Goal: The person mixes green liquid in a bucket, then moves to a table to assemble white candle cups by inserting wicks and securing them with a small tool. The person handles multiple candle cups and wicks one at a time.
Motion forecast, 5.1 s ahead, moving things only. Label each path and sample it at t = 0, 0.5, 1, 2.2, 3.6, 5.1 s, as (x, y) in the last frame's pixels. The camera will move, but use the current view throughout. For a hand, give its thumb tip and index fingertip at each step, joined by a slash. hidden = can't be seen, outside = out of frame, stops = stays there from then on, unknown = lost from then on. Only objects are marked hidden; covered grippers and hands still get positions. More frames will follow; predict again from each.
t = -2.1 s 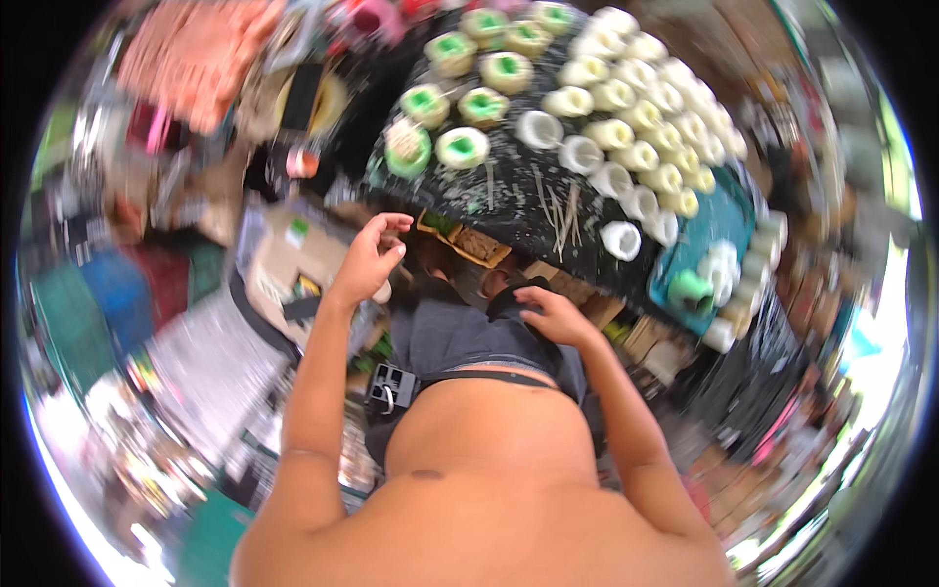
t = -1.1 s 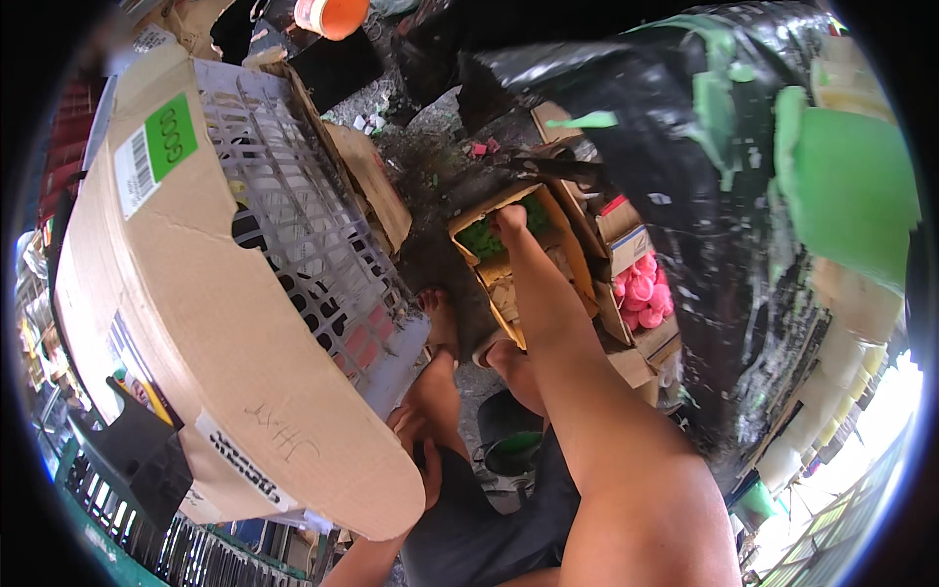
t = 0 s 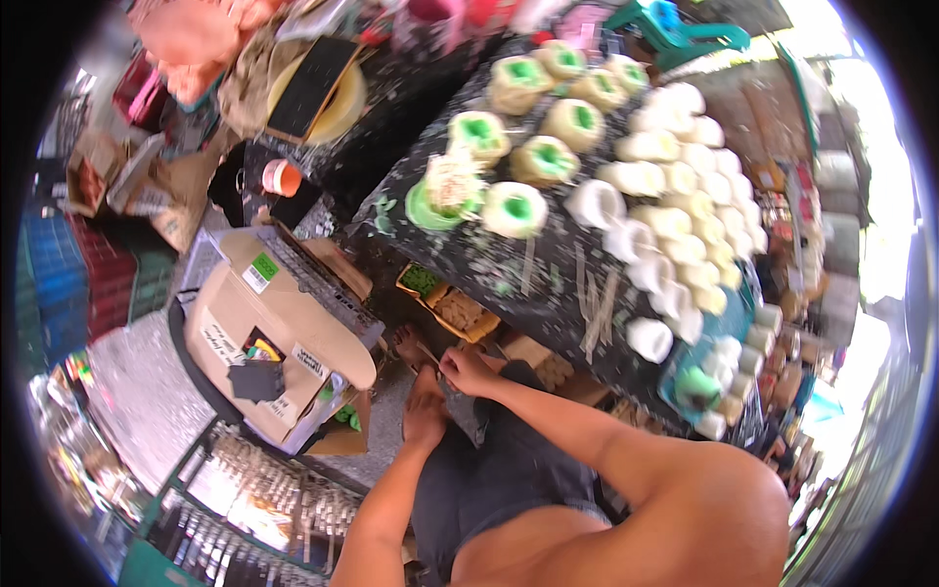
white silicone candle mold: (648, 339) (648, 339) (648, 339) (630, 349) (732, 371) (772, 384)
candle wick: (436, 361) (577, 400) (623, 358) hidden hidden (746, 420)
left hand: (442, 408)/(439, 401) (570, 381)/(563, 381) (623, 321)/(614, 327) (607, 355)/(635, 328) (741, 351)/(714, 338) (777, 387)/(747, 355)
right hand: (443, 360)/(447, 363) (592, 419)/(594, 413) (643, 411)/(634, 411) (760, 415)/(753, 416) (772, 407)/(780, 406) (765, 402)/(774, 400)

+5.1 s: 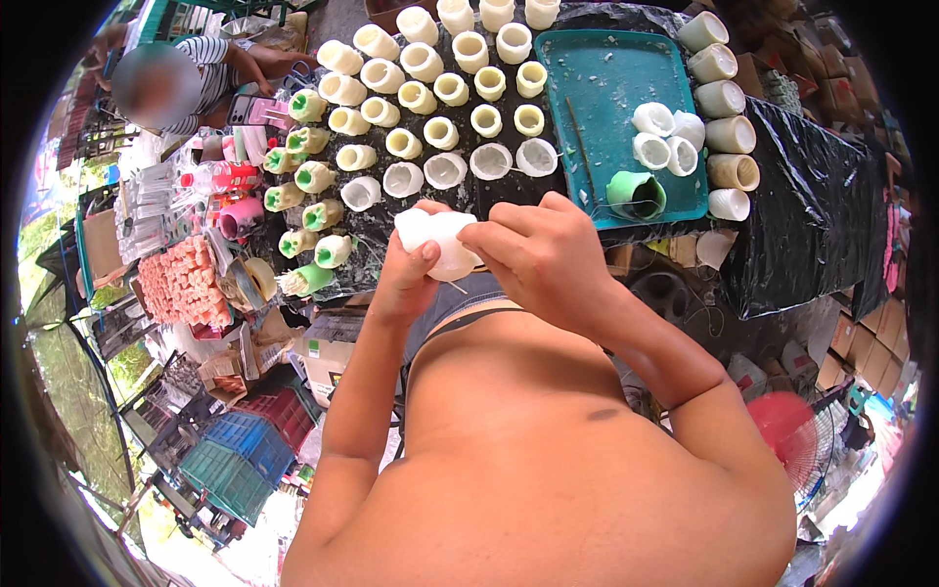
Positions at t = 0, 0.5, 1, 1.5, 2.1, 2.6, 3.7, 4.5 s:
white silicone candle mold: (439, 242) (441, 240) (432, 228) (449, 226) (469, 219) (435, 178) (454, 178) (437, 192)
candle wick: (458, 288) (462, 288) (455, 279) (472, 281) (429, 313) hidden (507, 223) (436, 235)
left hand: (436, 245)/(450, 210) (440, 242)/(450, 204) (420, 227)/(434, 195) (450, 217)/(458, 190) (375, 196)/(447, 202) (404, 181)/(449, 170) (411, 183)/(447, 157) (416, 183)/(442, 175)
right hand: (485, 245)/(481, 241) (493, 250)/(488, 242) (488, 238)/(496, 232) (493, 229)/(496, 220) (471, 271)/(472, 170) (462, 259)/(475, 242) (496, 226)/(504, 221) (462, 232)/(478, 231)

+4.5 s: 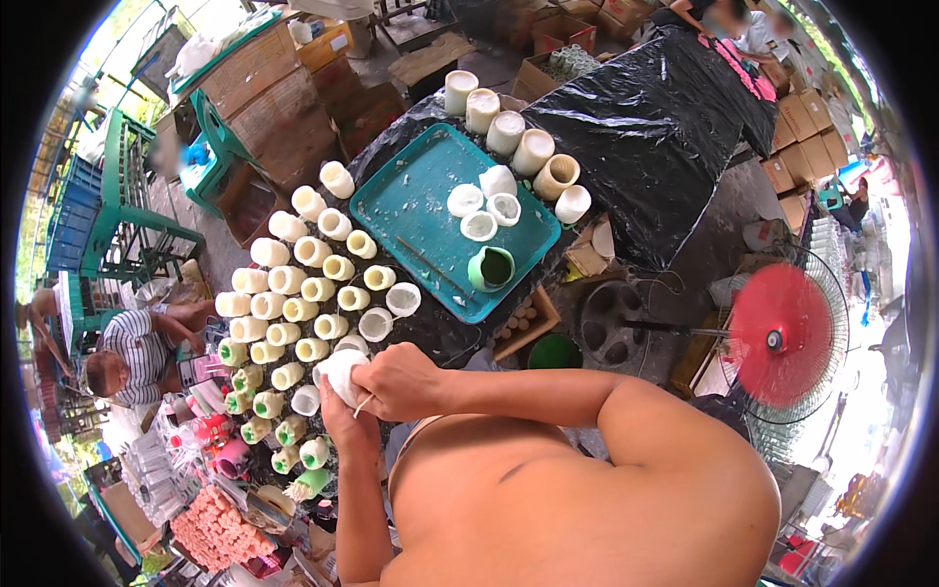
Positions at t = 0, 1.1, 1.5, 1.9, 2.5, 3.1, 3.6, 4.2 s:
white silicone candle mold: (342, 376) (392, 403) (419, 408) stops
candle wick: (361, 405) (399, 373) (416, 358) (416, 364) (413, 368) stops
left hand: (324, 378)/(338, 361) (368, 361)/(374, 361) (400, 375)/(403, 375) (410, 377)/(414, 373) stops
right hand: (364, 396)/(374, 388) (385, 333)/(396, 319) (426, 358)/(421, 352) (425, 356)/(428, 352) (419, 362)/(418, 361) (414, 365)/(413, 365) (416, 366)/(412, 364) (408, 366)/(410, 371)

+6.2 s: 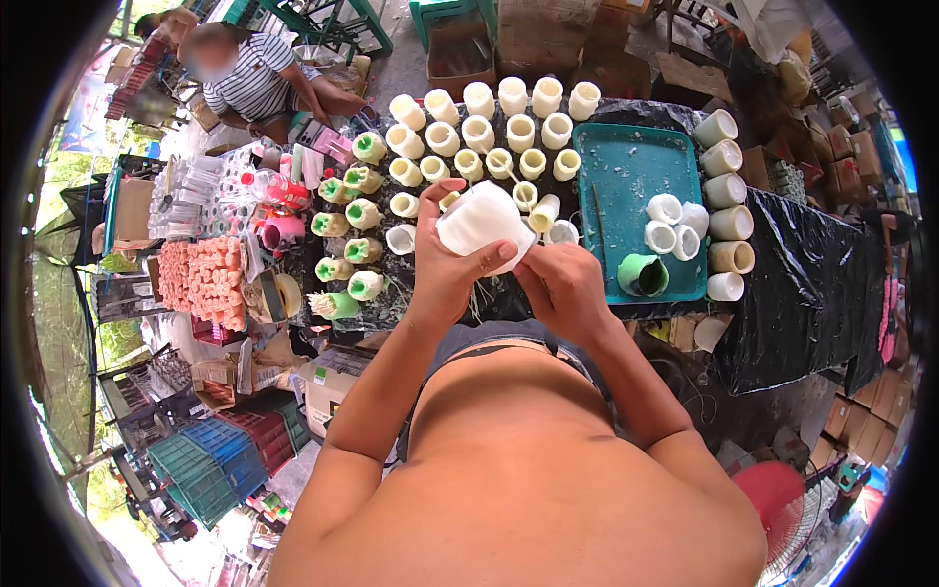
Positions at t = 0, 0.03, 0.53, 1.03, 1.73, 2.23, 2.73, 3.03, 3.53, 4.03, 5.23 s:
white silicone candle mold: (484, 227) (484, 226) (472, 203) (455, 191) (369, 166) (392, 207) (472, 315) (425, 317) (423, 288) (427, 288) (435, 281)
candle wick: hidden hidden (555, 193) (420, 66) (321, 112) (323, 160) (381, 236) (545, 264) (517, 256) (455, 279) hidden
thin wire threading tool: hidden hidden hidden hidden hidden (579, 213) (552, 199) (538, 193) hidden hidden hidden
left hand: (512, 243)/(460, 181) (514, 241)/(462, 180) (492, 196)/(440, 142) (466, 181)/(425, 137) (350, 153)/(356, 141) (399, 201)/(379, 178) (489, 326)/(487, 286) (422, 310)/(416, 294) (430, 291)/(411, 274) (442, 296)/(419, 268) (442, 296)/(426, 272)
right hand: (515, 268)/(513, 261) (515, 270)/(511, 261) (523, 294)/(509, 278) (527, 315)/(511, 302) (532, 359)/(524, 350) (541, 268)/(536, 265) (445, 270)/(446, 259) (527, 213)/(526, 221) (522, 267)/(521, 268) (468, 286)/(468, 290) (427, 284)/(434, 298)

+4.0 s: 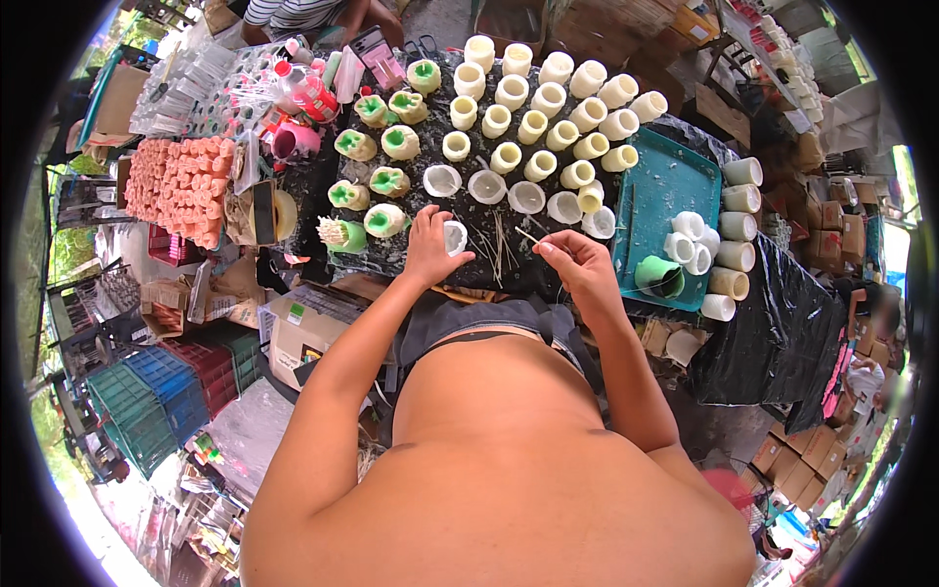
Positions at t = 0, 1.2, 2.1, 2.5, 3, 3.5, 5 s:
white silicone candle mold: (453, 238) (457, 233) (344, 279) (343, 277) (340, 277) (347, 271) (399, 268)
candle wick: (528, 236) hidden hidden (348, 339) (341, 339) hidden hidden
thin wire threading tool: hidden hidden (375, 253) (388, 285) (379, 284) hidden hidden
left hand: (466, 250)/(451, 215) (461, 250)/(448, 221) (329, 290)/(343, 234) (349, 300)/(338, 241) (357, 309)/(340, 247) (382, 329)/(350, 230) (439, 322)/(387, 211)
right hand: (543, 246)/(537, 250) (542, 234)/(538, 251) (439, 287)/(413, 267) (422, 295)/(411, 285) (422, 295)/(411, 286) (408, 296)/(391, 285) (416, 319)/(409, 226)

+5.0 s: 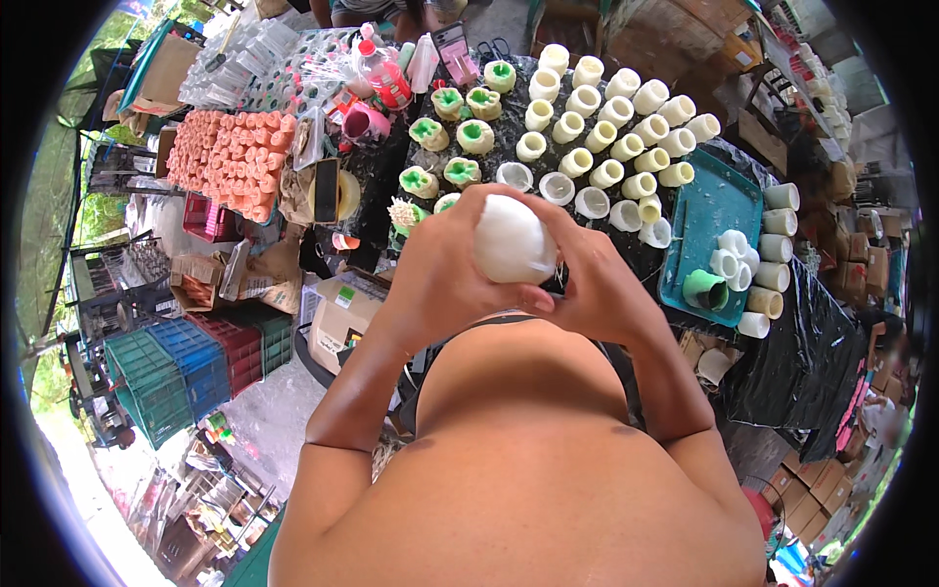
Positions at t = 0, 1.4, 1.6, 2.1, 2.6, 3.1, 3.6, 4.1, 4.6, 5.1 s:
white silicone candle mold: (514, 242) (547, 269) (549, 268) (533, 286) (532, 307) (535, 307) (535, 315) (533, 316) (529, 306) (526, 305)
left hand: (546, 297)/(508, 187) (531, 274)/(538, 258) (528, 270)/(536, 253) (528, 263)/(530, 252) (514, 273)/(511, 263) (511, 276)/(510, 275) (514, 284)/(511, 284) (517, 284)/(508, 287) (486, 278)/(495, 278) (502, 277)/(488, 279)
right hand: (520, 295)/(527, 204) (520, 318)/(538, 210) (521, 304)/(535, 220) (536, 291)/(532, 250) (529, 283)/(526, 274) (534, 296)/(526, 290) (530, 302)/(529, 289) (526, 301)/(531, 287) (530, 288)/(533, 280) (525, 286)/(530, 278)

